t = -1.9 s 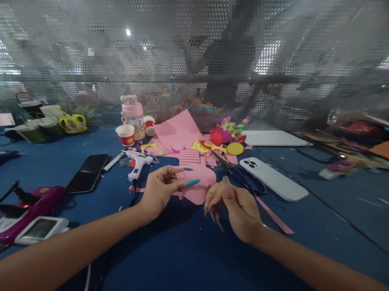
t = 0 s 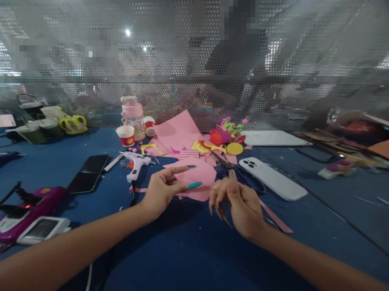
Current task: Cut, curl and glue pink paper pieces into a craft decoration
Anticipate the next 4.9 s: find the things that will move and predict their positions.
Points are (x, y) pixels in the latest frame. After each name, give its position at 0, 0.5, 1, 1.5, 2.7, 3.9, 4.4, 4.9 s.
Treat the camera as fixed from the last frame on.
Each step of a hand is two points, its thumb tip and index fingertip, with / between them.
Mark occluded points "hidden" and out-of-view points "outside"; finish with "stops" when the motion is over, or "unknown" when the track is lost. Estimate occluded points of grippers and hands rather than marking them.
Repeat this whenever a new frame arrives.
pink paper piece with trimmed corners: (195, 177) (192, 173) (194, 178) (194, 180) (187, 168) (205, 187) (207, 189) (200, 186)
left hand: (194, 184)/(191, 167) (195, 183)/(191, 168) (194, 185)/(193, 173) (196, 186)/(193, 174) (185, 171)/(181, 163) (189, 190)/(189, 191) (183, 184)/(181, 195) (165, 158)/(164, 162)
right hand: (231, 182)/(222, 203) (230, 181)/(223, 203) (230, 180)/(224, 202) (223, 178)/(220, 200) (211, 174)/(212, 179) (211, 180)/(195, 172) (215, 185)/(193, 173) (200, 181)/(194, 186)

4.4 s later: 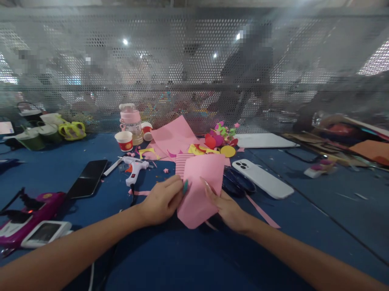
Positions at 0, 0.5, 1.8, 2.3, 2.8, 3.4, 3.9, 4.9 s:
pink paper piece with trimmed corners: (201, 190) (195, 188) (164, 150) (162, 151) (172, 167) (193, 204) stops
white hot glue gun: (136, 167) (136, 167) hidden hidden (204, 134) (223, 155) (218, 159) (216, 160)
left hand: (179, 185)/(177, 196) (163, 162)/(162, 166) (149, 157)/(154, 142) (153, 161)/(159, 146) (164, 159)/(163, 152) (187, 187)/(181, 178) stops
right hand: (207, 185)/(189, 175) (195, 182)/(190, 188) unknown

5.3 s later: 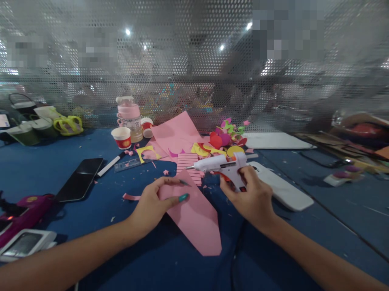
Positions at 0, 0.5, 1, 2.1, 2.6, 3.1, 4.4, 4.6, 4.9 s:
pink paper piece with trimmed corners: (194, 213) (194, 213) (193, 212) hidden hidden hidden (197, 236) stops
white hot glue gun: (225, 166) (225, 165) (225, 166) (151, 166) hidden hidden (136, 163) stops
left hand: (187, 195)/(182, 183) (187, 195)/(182, 182) (186, 194)/(181, 182) (113, 122)/(101, 110) unknown
right hand: (223, 175)/(234, 180) (225, 175)/(234, 179) (226, 175)/(234, 180) (152, 176)/(154, 176) unknown

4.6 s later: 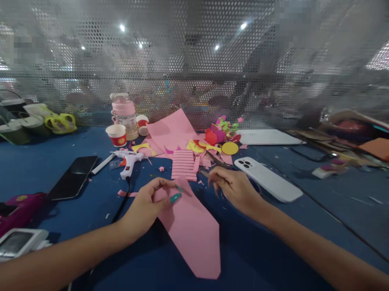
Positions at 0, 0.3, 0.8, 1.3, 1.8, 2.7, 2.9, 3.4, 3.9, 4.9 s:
pink paper piece with trimmed corners: (191, 228) (192, 228) (193, 231) (194, 234) (195, 235) (195, 233) (194, 233) (193, 237) stops
left hand: (179, 194)/(176, 189) (179, 194)/(176, 187) (182, 196)/(180, 188) (185, 198)/(181, 188) (184, 198)/(181, 190) (184, 201)/(180, 197) (184, 203)/(177, 195) (184, 204)/(176, 196) (184, 203)/(180, 195) (184, 203)/(181, 193)
right hand: (209, 174)/(211, 188) (206, 174)/(208, 189) (203, 176)/(208, 192) stops

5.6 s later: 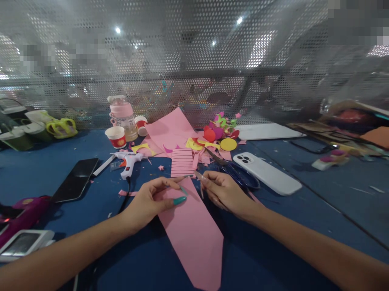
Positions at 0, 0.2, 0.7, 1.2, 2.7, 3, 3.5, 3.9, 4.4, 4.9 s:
pink paper piece with trimmed corners: (193, 233) (194, 232) (194, 233) (191, 239) (191, 244) (192, 244) (192, 243) (192, 243) stops
left hand: (184, 201)/(180, 192) (182, 201)/(178, 192) (180, 196)/(166, 170) (180, 199)/(171, 172) (180, 201)/(171, 171) (180, 200)/(171, 171) (178, 199)/(171, 173) (179, 195)/(172, 175) (177, 194)/(173, 178) (176, 194)/(161, 162)
right hand: (199, 176)/(203, 190) (199, 176)/(204, 189) (197, 177)/(204, 192) (192, 182)/(199, 195) (188, 184)/(198, 197) (190, 183)/(198, 196) (190, 182)/(196, 196) (191, 181)/(197, 195) (191, 180)/(197, 195) (190, 185)/(196, 196)

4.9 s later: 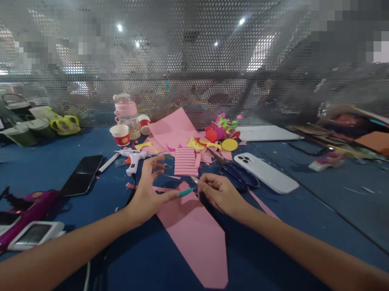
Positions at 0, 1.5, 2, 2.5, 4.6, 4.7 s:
pink paper piece with trimmed corners: (194, 233) (190, 236) (190, 239) (189, 243) (185, 248) (186, 253)
left hand: (181, 189)/(167, 159) (186, 194)/(179, 171) (185, 193)/(178, 169) (186, 194)/(180, 171) (177, 190)/(180, 188) (176, 193)/(177, 196)

